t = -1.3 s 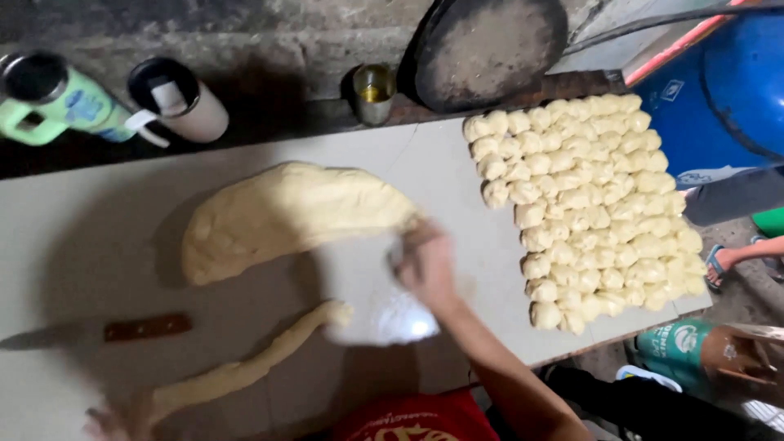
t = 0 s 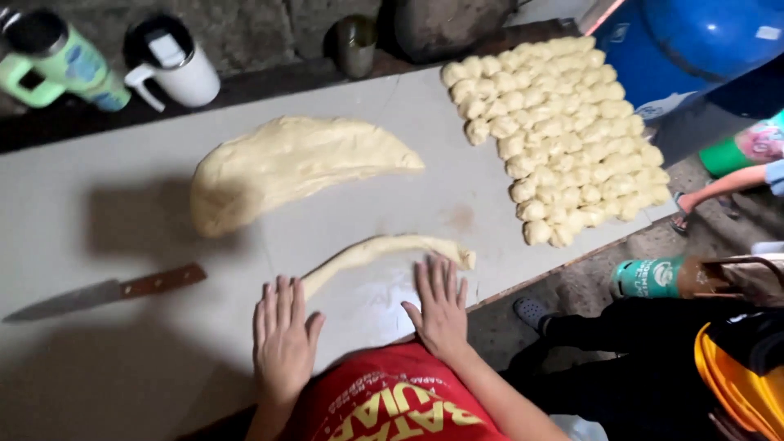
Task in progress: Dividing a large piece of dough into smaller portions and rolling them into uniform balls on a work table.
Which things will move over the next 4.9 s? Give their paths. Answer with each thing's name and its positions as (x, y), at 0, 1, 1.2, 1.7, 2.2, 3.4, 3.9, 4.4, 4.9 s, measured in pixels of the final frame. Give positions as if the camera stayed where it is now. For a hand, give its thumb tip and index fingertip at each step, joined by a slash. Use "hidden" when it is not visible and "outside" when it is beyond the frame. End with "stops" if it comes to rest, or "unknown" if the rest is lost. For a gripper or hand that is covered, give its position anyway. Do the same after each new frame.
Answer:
rolled dough strip: (380, 245) (383, 254) (366, 268) (349, 279) (367, 257) (335, 280) (339, 312) (341, 315) (384, 234)
small dough ball: hidden hidden hidden hidden (449, 225) (490, 142) stops
left hand: (327, 313)/(296, 276) (453, 243)/(449, 240) (432, 229)/(445, 245) (409, 263)/(413, 272) (432, 189)/(430, 154) (335, 308)/(314, 283) (386, 271)/(401, 304) (369, 276)/(378, 292) (396, 238)/(376, 213)
right hand: (402, 293)/(432, 254) (486, 230)/(481, 212) (431, 267)/(431, 225) (404, 234)/(409, 233) (454, 224)/(450, 207) (364, 262)/(352, 220) (397, 283)/(391, 258) (361, 277)/(369, 276) (395, 260)/(408, 227)

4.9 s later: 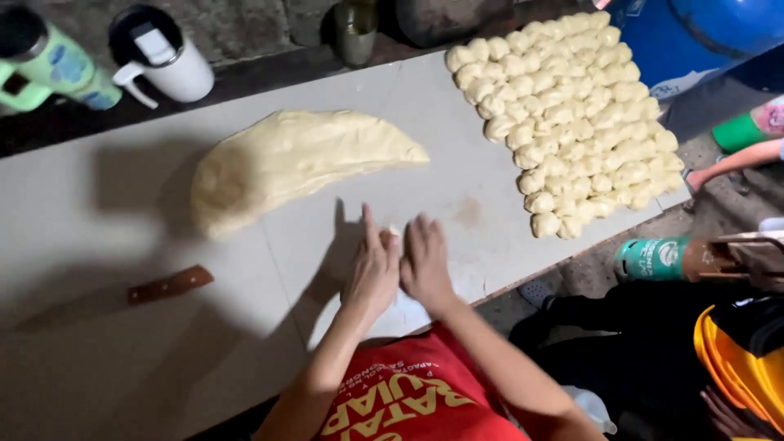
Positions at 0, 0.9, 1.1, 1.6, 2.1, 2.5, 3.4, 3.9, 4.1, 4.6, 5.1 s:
rolled dough strip: (387, 238) (408, 224) (418, 227) (394, 263) (351, 243) (354, 240) (372, 303) (326, 270) (326, 270) (326, 270) (318, 352)
small dough ball: hidden hidden hidden (409, 212) (483, 227) (510, 171) (510, 171) (510, 171) (510, 171) (510, 171) hidden
small dough ball: hidden hidden hidden hidden hidden hidden (408, 192) (522, 190) (544, 177) (531, 166) hidden
left hand: (399, 240)/(378, 213) (395, 227)/(402, 229) (418, 240)/(413, 220) (391, 277)/(392, 273) (375, 246)/(374, 203) (356, 245)/(347, 228) (369, 293)/(367, 285) (499, 193)/(482, 135) (540, 147)/(508, 107) (436, 199)/(416, 159) (306, 347)/(311, 331)
right hand: (399, 259)/(411, 224) (423, 244)/(393, 191) (405, 249)/(398, 207) (405, 199)/(410, 189) (478, 215)/(481, 215) (441, 211)/(467, 172) (388, 211)/(404, 174) (516, 198)/(533, 199) (530, 190)/(544, 189) (483, 186)/(484, 175) (163, 299)/(145, 273)

